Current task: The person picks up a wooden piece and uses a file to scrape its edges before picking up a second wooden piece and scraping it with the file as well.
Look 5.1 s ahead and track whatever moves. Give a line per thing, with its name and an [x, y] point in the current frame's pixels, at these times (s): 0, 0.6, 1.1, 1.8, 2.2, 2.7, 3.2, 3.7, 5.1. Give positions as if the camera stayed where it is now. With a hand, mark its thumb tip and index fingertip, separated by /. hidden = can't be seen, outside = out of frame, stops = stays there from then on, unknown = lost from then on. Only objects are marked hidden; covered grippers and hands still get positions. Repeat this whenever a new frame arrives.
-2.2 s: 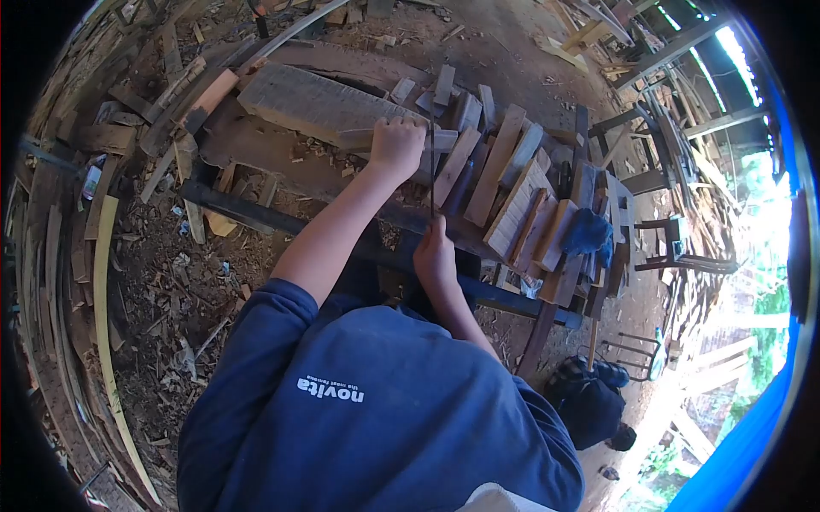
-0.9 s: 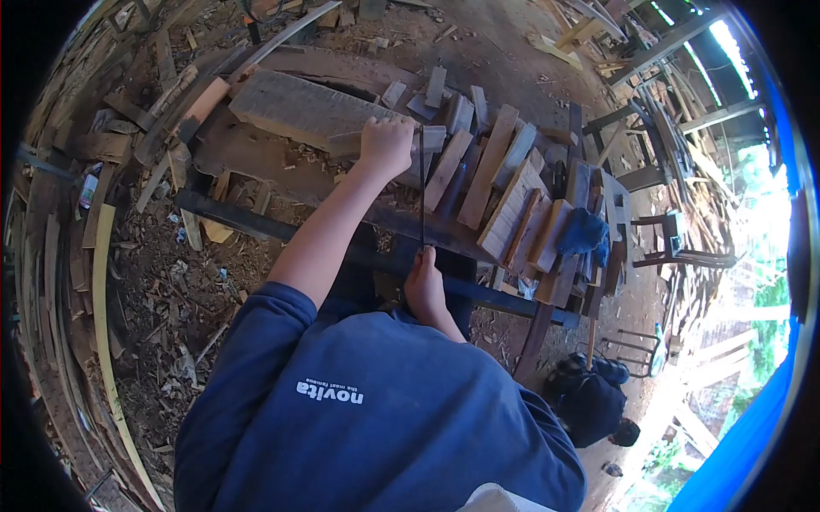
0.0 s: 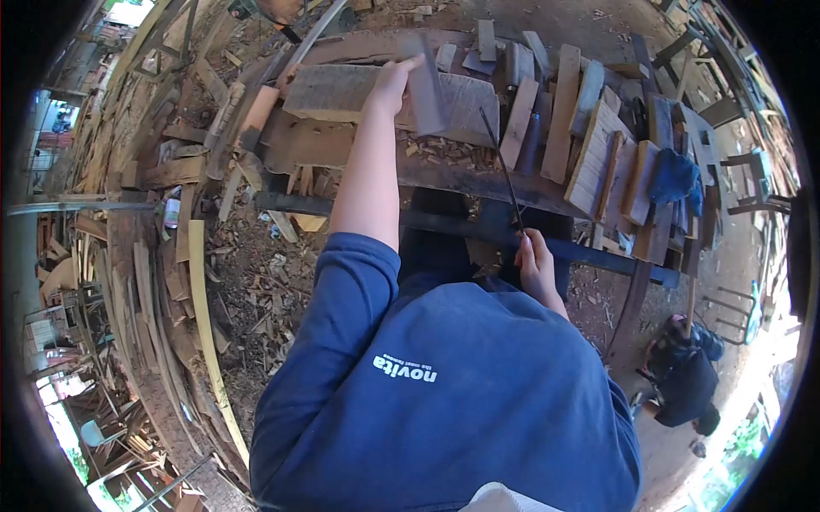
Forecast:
small flat wooden piece: [423, 84] [384, 71] [383, 70] [384, 72] [384, 72] [385, 72] [399, 76] [454, 90] [441, 94]
long metal file: [504, 172] [481, 182] [425, 218] [417, 234] [521, 248] [425, 210] [515, 151] [523, 137] [491, 127]
left hand: [421, 57]/[421, 62] [342, 70]/[358, 56] [344, 70]/[359, 57] [346, 67]/[362, 56] [345, 69]/[361, 57] [346, 68]/[361, 58] [363, 54]/[379, 47] [484, 104]/[472, 79] [461, 92]/[456, 82]
right hand: [523, 238]/[520, 233] [520, 239]/[513, 237] [490, 255]/[486, 251] [477, 261]/[479, 263] [526, 225]/[510, 238] [496, 234]/[502, 241] [524, 217]/[511, 230] [529, 213]/[531, 203] [506, 207]/[511, 189]

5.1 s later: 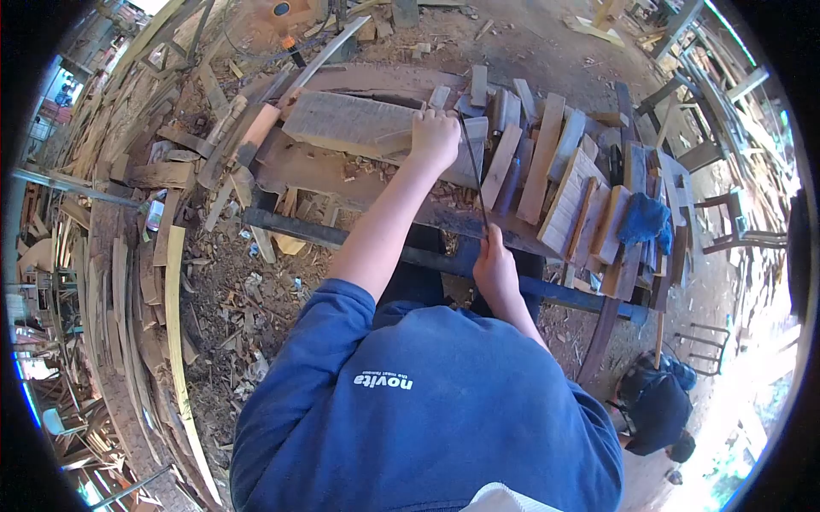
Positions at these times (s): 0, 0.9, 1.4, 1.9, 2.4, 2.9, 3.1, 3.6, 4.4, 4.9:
long metal file: [474, 169] [475, 171] [474, 182] [470, 152] [464, 127] [469, 192] [479, 188] [474, 160] [465, 134] [464, 130]
right hand: [482, 243]/[488, 227] [482, 238]/[486, 222] [479, 251]/[483, 234] [477, 217]/[481, 200] [479, 192]/[483, 178] [478, 266]/[483, 254] [484, 264]/[489, 251] [484, 232]/[490, 220] [475, 208]/[479, 197] [480, 194]/[484, 183]

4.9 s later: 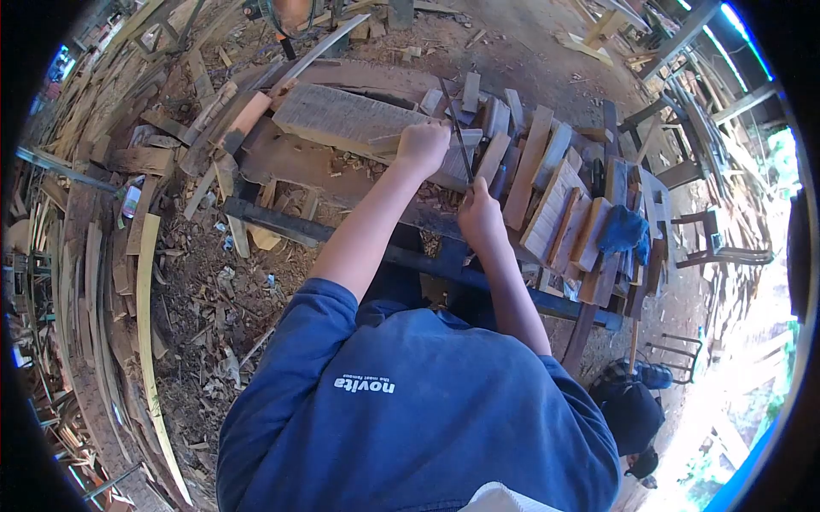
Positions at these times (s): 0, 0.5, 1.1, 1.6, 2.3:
long metal file: [459, 133] [467, 179] [467, 186] [459, 134] [460, 135]
right hand: [469, 197]/[473, 187] [470, 248]/[474, 238] [471, 257]/[474, 245] [469, 200]/[472, 194] [471, 204]/[475, 198]

